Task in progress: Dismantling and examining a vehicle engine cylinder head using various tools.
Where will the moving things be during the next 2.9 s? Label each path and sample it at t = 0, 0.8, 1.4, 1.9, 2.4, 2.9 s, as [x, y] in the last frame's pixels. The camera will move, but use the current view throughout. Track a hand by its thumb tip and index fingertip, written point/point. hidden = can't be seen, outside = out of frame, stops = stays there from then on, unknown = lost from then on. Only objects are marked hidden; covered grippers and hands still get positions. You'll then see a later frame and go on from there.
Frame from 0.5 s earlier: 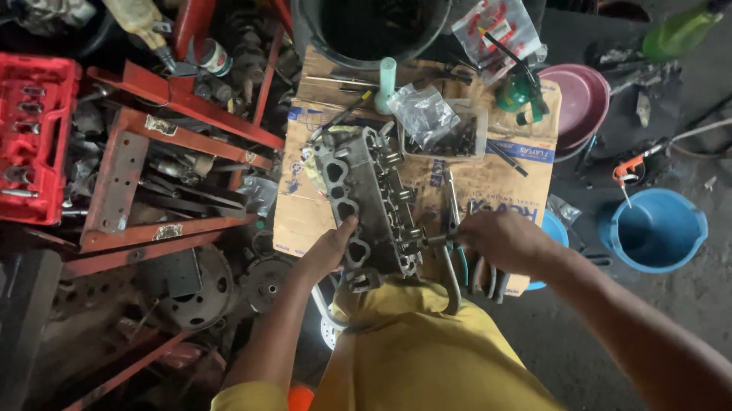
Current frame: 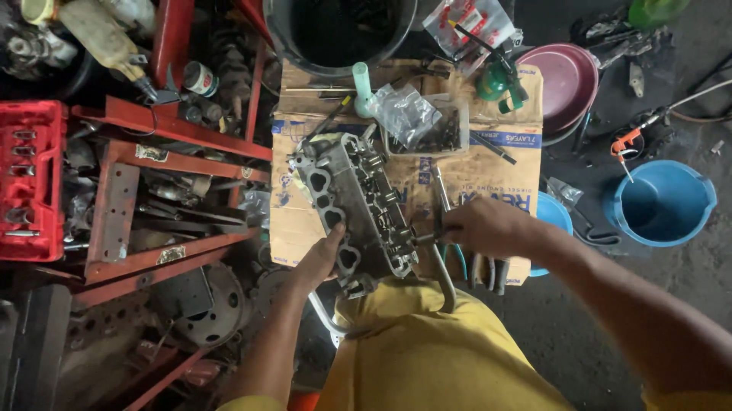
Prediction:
C-shaped valve spring compressor: [445, 279] [451, 270] [465, 251] [457, 257] [450, 277] [443, 274]
left hand: [344, 223]/[342, 252] [347, 222]/[348, 242] [329, 226]/[343, 253] [333, 230]/[336, 279] [342, 217]/[350, 261] [341, 221]/[348, 265]
right hand: [448, 228]/[451, 239] [456, 225]/[459, 228] [467, 210]/[474, 216] [455, 214]/[460, 216] [417, 259]/[408, 221] [392, 245]/[405, 233]

